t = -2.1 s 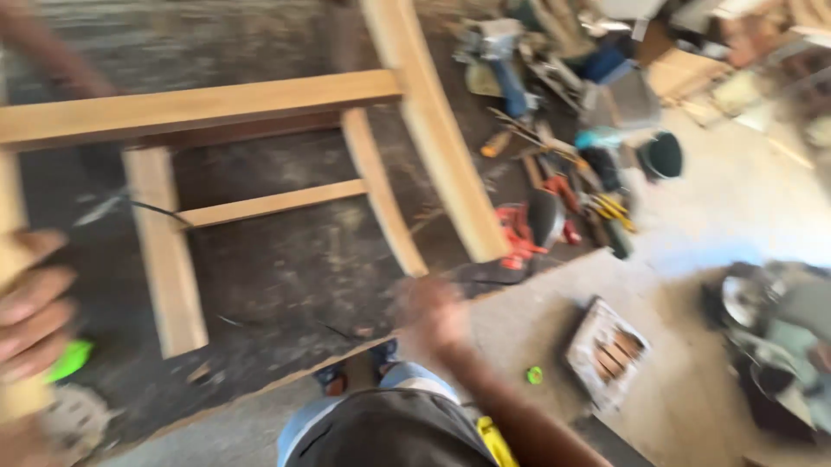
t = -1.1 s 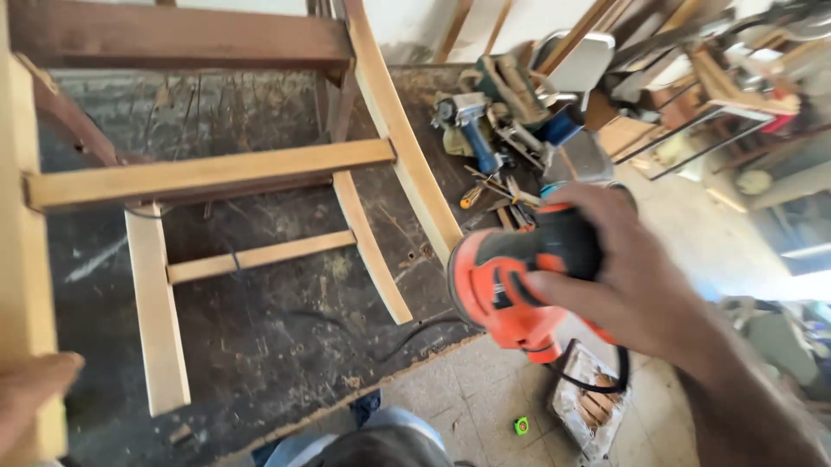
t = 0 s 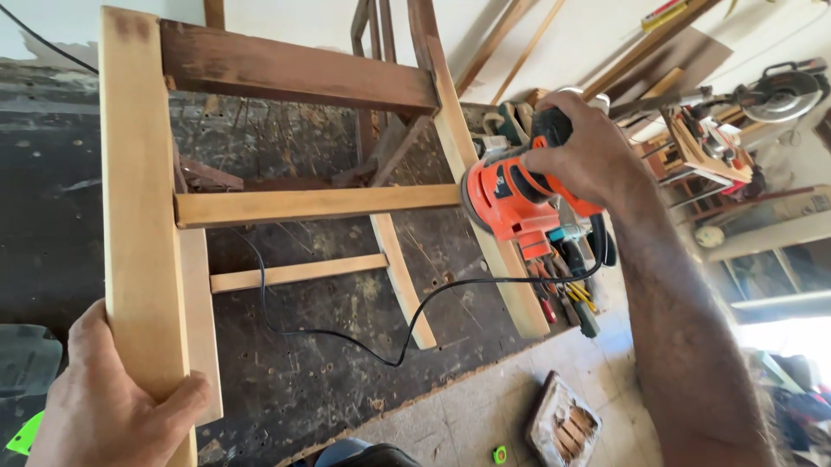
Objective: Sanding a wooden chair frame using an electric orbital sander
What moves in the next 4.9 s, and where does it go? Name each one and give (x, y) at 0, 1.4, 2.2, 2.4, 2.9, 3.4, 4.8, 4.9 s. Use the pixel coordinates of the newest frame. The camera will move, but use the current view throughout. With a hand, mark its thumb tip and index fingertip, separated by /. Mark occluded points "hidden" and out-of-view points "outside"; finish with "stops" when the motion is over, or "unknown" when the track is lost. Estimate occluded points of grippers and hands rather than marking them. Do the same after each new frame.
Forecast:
orange and black orbital sander: (522, 189) (461, 57) (468, 85) (491, 132) (552, 293) (546, 264) (517, 206) (556, 277)
left hand: (201, 385)/(109, 316) (87, 325)/(157, 375) (188, 380)/(90, 303) (190, 374)/(104, 300) (205, 387)/(114, 304) (206, 388)/(114, 304) (206, 373)/(135, 313) (217, 369)/(157, 324)
right hand: (527, 160)/(540, 120) (459, 20)/outside (472, 53)/(484, 27) (499, 105)/(510, 80) (565, 279)/(587, 241) (556, 247)/(573, 196) (521, 185)/(543, 174) (558, 257)/(565, 191)

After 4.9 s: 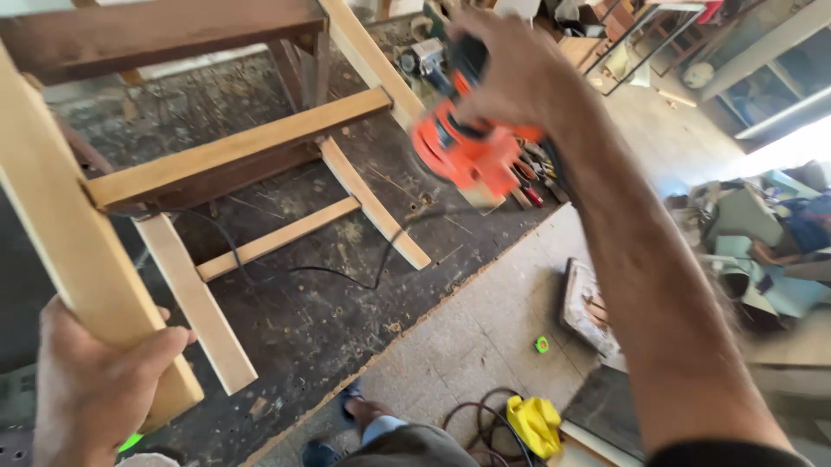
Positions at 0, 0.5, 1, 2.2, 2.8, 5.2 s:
orange and black orbital sander: (467, 140) (532, 142) (416, 4) (457, 6) (499, 86) outside
left hand: (189, 329)/(122, 311) (166, 334)/(55, 327) unknown
right hand: (465, 120)/(452, 49) (539, 146)/(505, 66) outside (456, 11)/outside (507, 102)/(492, 31) outside

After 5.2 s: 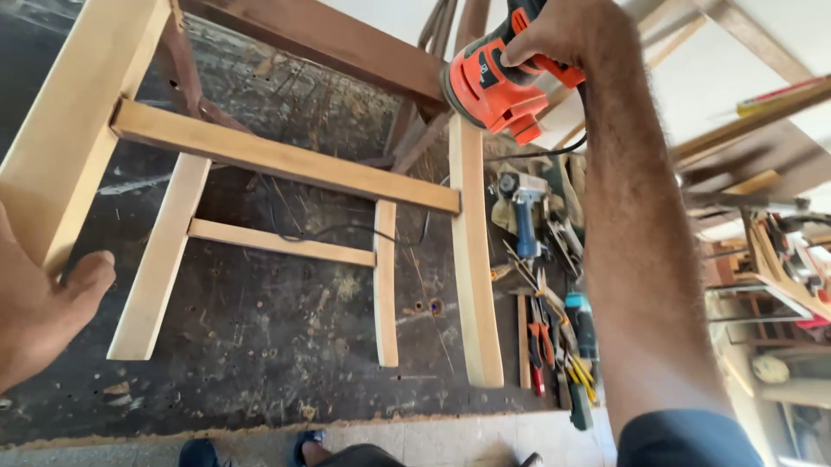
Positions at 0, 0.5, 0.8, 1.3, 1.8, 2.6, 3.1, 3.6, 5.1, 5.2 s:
orange and black orbital sander: (501, 75) (510, 272) (525, 399) (512, 193) (511, 66) (514, 368) (424, 166) (431, 158) (157, 64) (240, 86)
left hand: (114, 252)/(22, 190) (137, 240)/(124, 253) (118, 264)/(92, 224) (88, 314)/(16, 180) (119, 325)/(34, 176) (115, 298)/(45, 149) (101, 301)/(45, 148) (94, 291)/(38, 141) (83, 272)/(27, 124) (84, 272)/(35, 125)
right hand: (511, 64)/(540, 53) (526, 296)/(543, 175) (534, 434)/(578, 310) (515, 184)/(557, 136) (514, 34)/(545, 37) (524, 373)/(579, 338) (426, 159)/(472, 80) (435, 136)/(496, 75) (152, 51)/outside (225, 73)/outside

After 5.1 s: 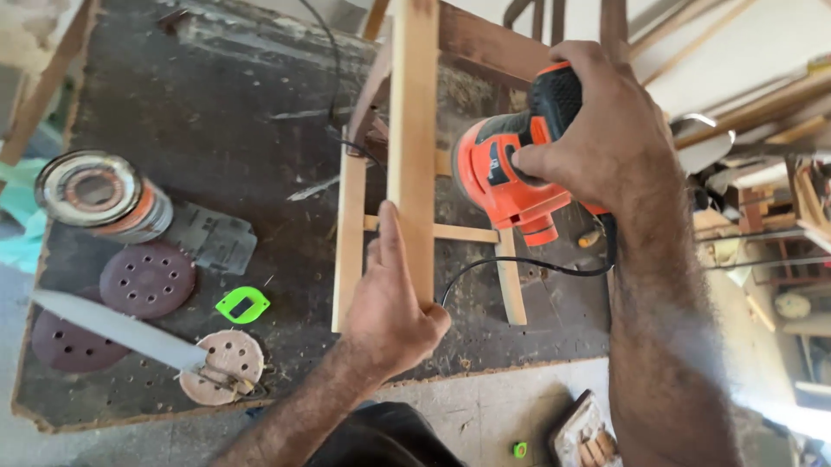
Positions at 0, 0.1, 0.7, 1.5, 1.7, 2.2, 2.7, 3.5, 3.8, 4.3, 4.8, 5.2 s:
orange and black orbital sander: (514, 162) (550, 165) (602, 189) (502, 155) (507, 166) (593, 178) (650, 200) (447, 143) (429, 19) outside (441, 123) (430, 313)
left hand: (434, 307)/(376, 201) (435, 307)/(377, 200) (440, 315)/(386, 211) (443, 315)/(386, 209) (447, 314)/(385, 208) (443, 317)/(387, 210) (443, 324)/(384, 212) (460, 307)/(424, 256) (454, 300)/(442, 262) (450, 295)/(437, 263) (388, 246)/(446, 277) (389, 260)/(443, 261)
right hand: (527, 159)/(549, 71) (556, 163)/(590, 72) (609, 189)/(644, 114) (502, 157)/(531, 47) (513, 177)/(529, 74) (602, 167)/(622, 106) (676, 195)/(704, 137) (459, 140)/(467, 15) outside outside (447, 123)/outside (445, 343)/(455, 205)

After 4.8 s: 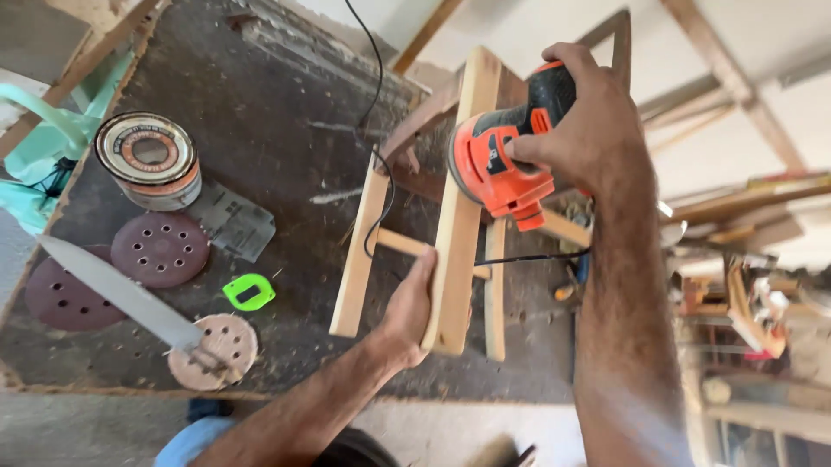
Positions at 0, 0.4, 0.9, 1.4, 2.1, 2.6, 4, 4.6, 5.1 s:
orange and black orbital sander: (509, 150) (485, 301) (483, 331) (488, 327) (489, 244) (495, 71) (446, 285) (467, 10) (436, 228)
left hand: (427, 248)/(472, 285) (437, 257)/(481, 267) (432, 257)/(484, 281) (431, 256)/(483, 286) (448, 264)/(467, 280) (458, 272)/(474, 294) (449, 342)/(453, 339) (435, 282)/(485, 299) (437, 292)/(485, 297)
right hand: (519, 151)/(546, 60) (494, 329)/(524, 214) (490, 360)/(531, 237) (497, 346)/(534, 231) (489, 262)/(534, 140) (499, 63)/(542, 28) (454, 329)/(452, 194) outside (449, 255)/(417, 148)

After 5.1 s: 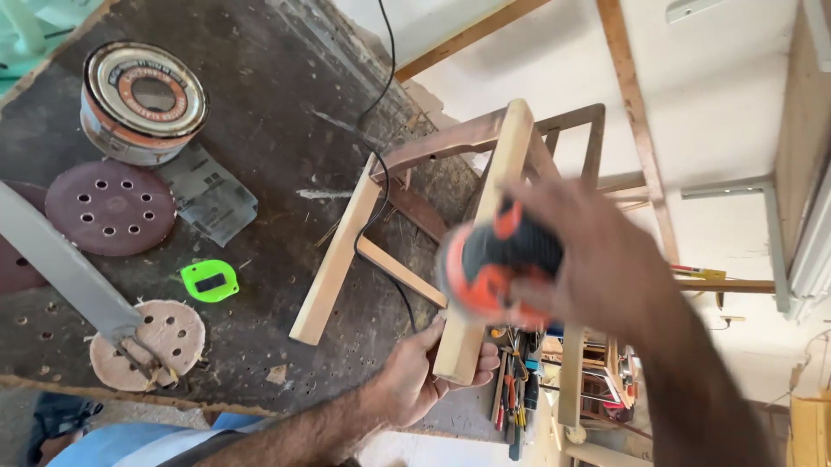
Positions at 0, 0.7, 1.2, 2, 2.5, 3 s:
orange and black orbital sander: (500, 270) (555, 151) (565, 143) (529, 340) (540, 331) (524, 413)
left hand: (443, 322)/(485, 335) (480, 330)/(479, 340) (431, 305)/(469, 341) (447, 301)/(477, 311) (452, 322)/(471, 314) (324, 393)/(340, 410)
right hand: (505, 297)/(500, 192) (562, 166)/(602, 79) (579, 152)/(611, 77) (525, 373)/(557, 296) (530, 352)/(569, 287) (527, 447)/(567, 351)

